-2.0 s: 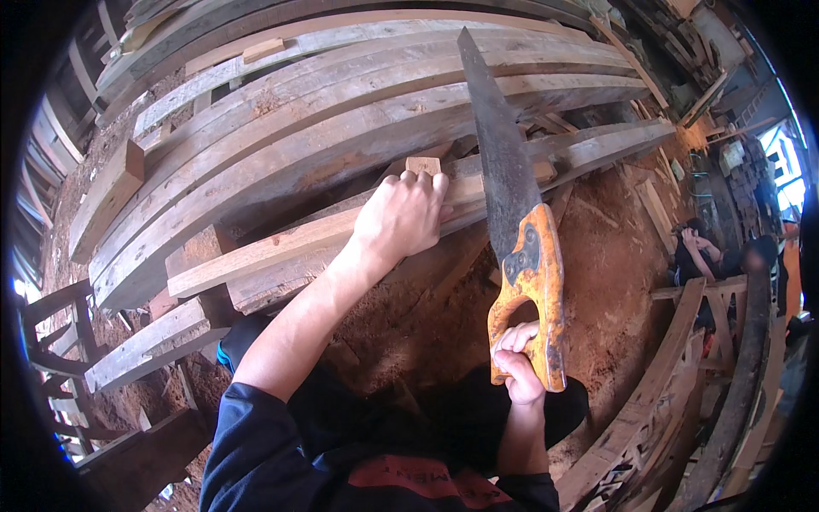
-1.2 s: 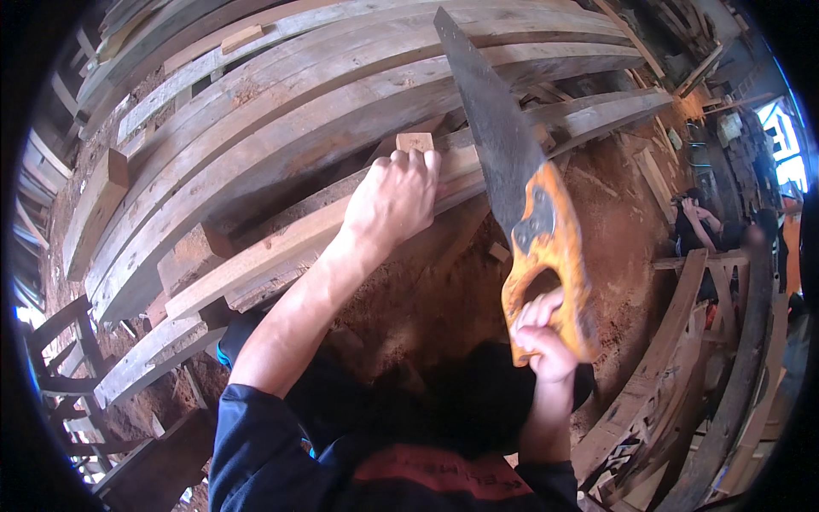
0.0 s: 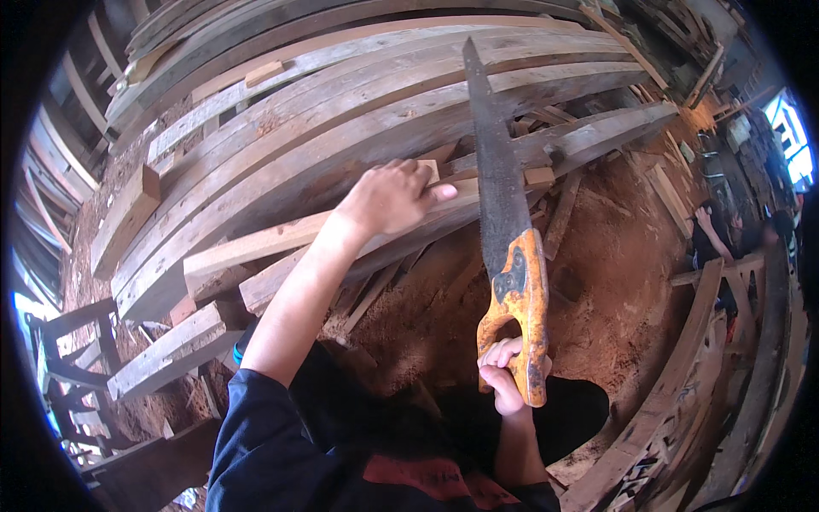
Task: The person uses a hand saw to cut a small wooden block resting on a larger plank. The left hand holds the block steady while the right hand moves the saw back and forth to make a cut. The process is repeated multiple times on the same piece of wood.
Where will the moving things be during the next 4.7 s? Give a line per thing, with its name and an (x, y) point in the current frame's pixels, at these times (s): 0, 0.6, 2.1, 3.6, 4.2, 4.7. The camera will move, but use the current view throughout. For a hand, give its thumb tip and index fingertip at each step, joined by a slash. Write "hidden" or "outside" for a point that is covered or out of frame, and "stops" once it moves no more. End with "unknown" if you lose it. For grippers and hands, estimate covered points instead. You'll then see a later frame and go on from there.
hand saw with orange handle: (507, 220) (505, 222) (500, 198) (503, 224) (501, 193) (496, 183)
long pale wooden stick with saw cuts: (320, 227) (312, 232) (313, 239) (334, 231) (338, 236) (335, 225)
left hand: (452, 194)/(417, 176) (448, 197)/(388, 209) (451, 213)/(420, 198) (449, 211)/(416, 193) (453, 215)/(420, 199) (449, 204)/(417, 189)
right hand: (482, 367)/(497, 361) (480, 370)/(498, 364) (481, 344)/(498, 335) (471, 372)/(487, 363) (471, 335)/(490, 322) (473, 323)/(491, 315)

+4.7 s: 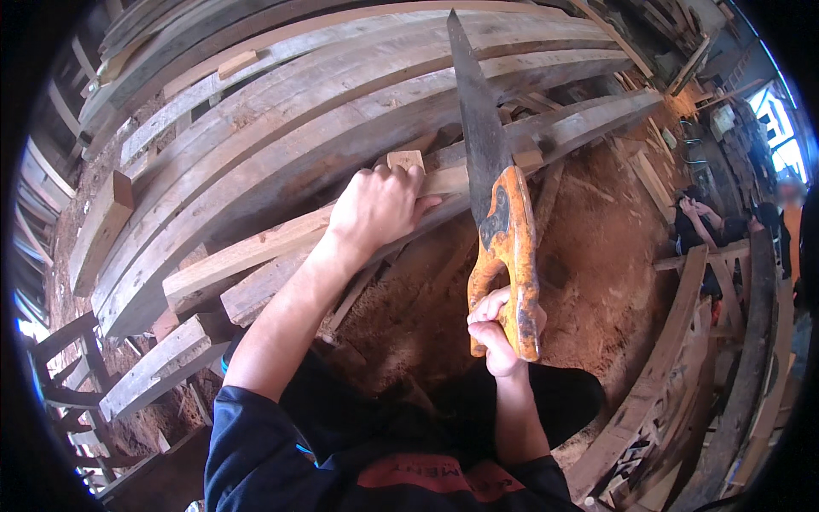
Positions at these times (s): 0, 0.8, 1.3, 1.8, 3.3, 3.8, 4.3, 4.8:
hand saw with orange handle: (490, 177) (488, 212) (491, 189) (524, 213) (491, 217) (487, 209) (479, 231) (477, 225)
long pale wooden stick with saw cuts: (319, 224) (313, 224) (318, 223) (325, 206) (328, 202) (326, 204) (325, 207) (320, 209)
left hand: (439, 197)/(404, 182) (437, 204)/(410, 183) (440, 209)/(421, 177) (439, 219)/(419, 185) (448, 187)/(415, 171) (449, 191)/(411, 176) (450, 183)/(419, 167) (444, 183)/(411, 172)
right hand: (470, 322)/(489, 314) (450, 348)/(465, 345) (440, 330)/(453, 326) (470, 357)/(495, 344) (441, 357)/(457, 356) (427, 341)/(444, 337) (434, 361)/(446, 350) (428, 366)/(439, 365)

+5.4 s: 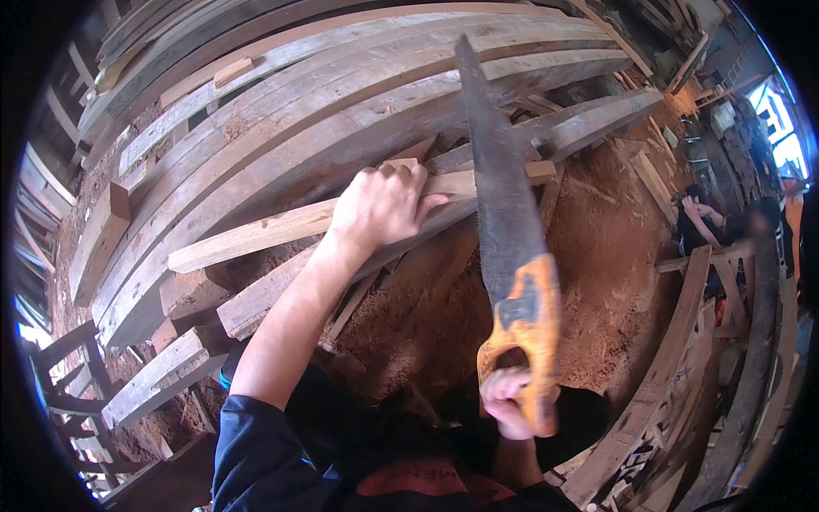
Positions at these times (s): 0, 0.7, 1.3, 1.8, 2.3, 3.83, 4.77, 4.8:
hand saw with orange handle: (512, 237) (549, 227) (538, 240) (524, 231) (515, 229) (497, 220) (499, 216) (494, 196)
left hand: (442, 195)/(411, 177) (431, 212)/(408, 190) (418, 215)/(416, 200) (417, 214)/(415, 199) (437, 210)/(411, 188) (439, 209)/(408, 185) (443, 221)/(414, 189) (442, 223)/(413, 191)
right hand: (482, 404)/(505, 389) (570, 387)/(590, 354) (548, 400)/(568, 368) (529, 400)/(559, 367) (519, 392)/(541, 365) (484, 363)/(491, 357) (468, 341)/(477, 340) (471, 322)/(477, 326)

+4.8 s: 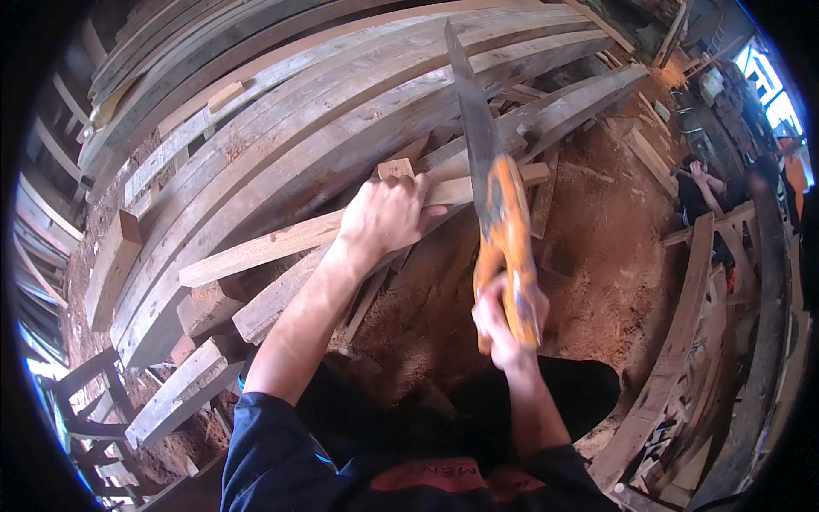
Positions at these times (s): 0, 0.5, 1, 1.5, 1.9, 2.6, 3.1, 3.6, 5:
hand saw with orange handle: (488, 177) (505, 217) (522, 193) (522, 202) (521, 203) (519, 204) (521, 203) (519, 203) (493, 203)
long pale wooden stick with saw cuts: (328, 229) (324, 224) (312, 241) stops
left hand: (443, 209)/(413, 182) (440, 196)/(408, 174) (421, 195)/(386, 187) (425, 201)/(390, 190) (424, 201)/(389, 187) (425, 202)/(389, 191) (424, 202)/(389, 190) (425, 201)/(388, 191) (428, 200)/(393, 184)
right hand: (477, 298)/(484, 303) (522, 355)/(520, 356) (526, 347)/(533, 336) (531, 340)/(535, 335) (528, 342)/(532, 335) (525, 342)/(530, 334) (524, 343)/(530, 334) (523, 343)/(530, 335) (514, 348)/(520, 341)

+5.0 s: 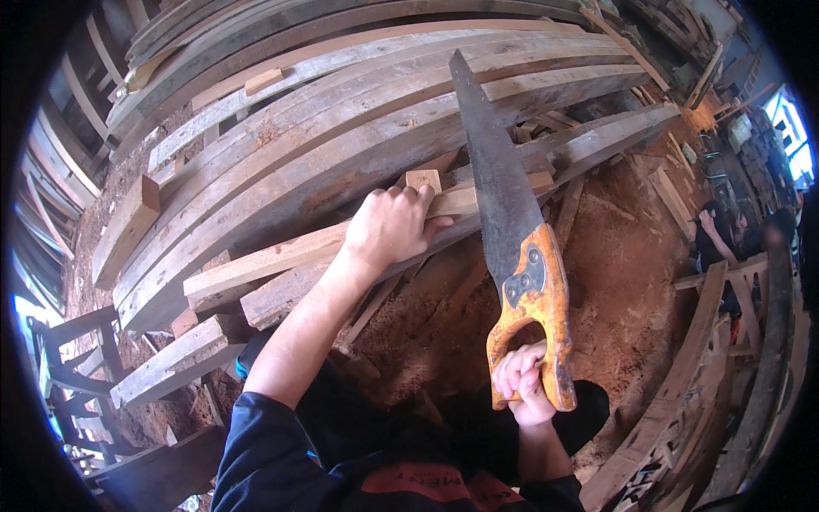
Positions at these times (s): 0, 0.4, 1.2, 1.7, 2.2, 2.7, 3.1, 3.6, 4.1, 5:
hand saw with orange handle: (513, 230) (519, 230) (485, 234) (496, 226) (504, 217) (496, 200) (497, 237) (506, 252) (511, 241) (511, 240)
right hand: (515, 375)/(522, 369) (558, 361)/(538, 364) (456, 382)/(475, 372) (469, 376)/(488, 371) (503, 358)/(511, 347) (494, 321)/(491, 326) (475, 371)/(484, 366) (475, 388)/(481, 388) (508, 387)/(510, 383) (515, 394)/(506, 383)

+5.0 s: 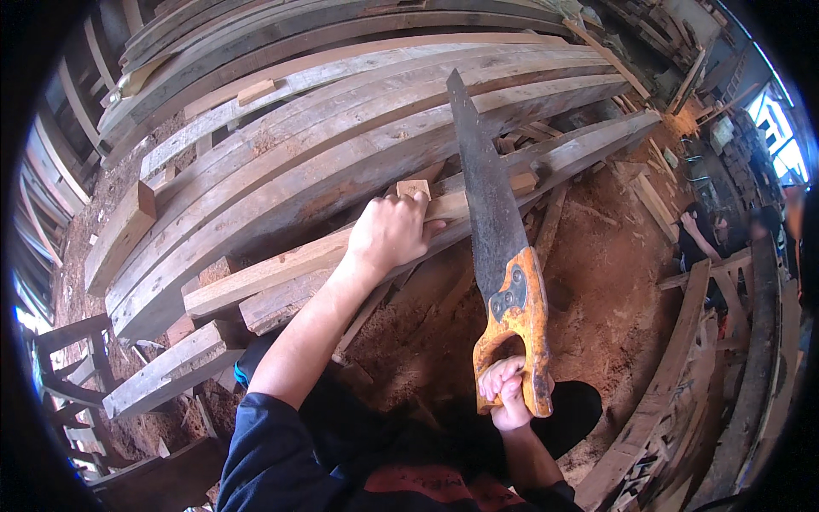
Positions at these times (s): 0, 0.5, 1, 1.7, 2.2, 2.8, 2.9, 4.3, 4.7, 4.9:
hand saw with orange handle: (500, 243) (536, 210) (577, 217) (562, 230) (546, 232) (508, 228) (504, 227) (496, 224) (486, 192) (488, 215)
long pale wooden stick with saw cuts: (334, 248) (335, 250) (321, 234) (339, 245) stops
left hand: (442, 222)/(410, 208) (442, 222)/(411, 211) (431, 209)/(403, 186) (441, 232)/(420, 209) (436, 220)/(417, 192) (443, 225)/(416, 205) stops
right hand: (511, 386)/(501, 378) (533, 346)/(527, 346) (579, 351)/(569, 347) (572, 358)/(561, 356) (559, 355)/(551, 354) (508, 366)/(519, 361) (505, 364)/(512, 357) (516, 346)/(513, 350) (501, 295)/(504, 303) (487, 332)/(492, 338)

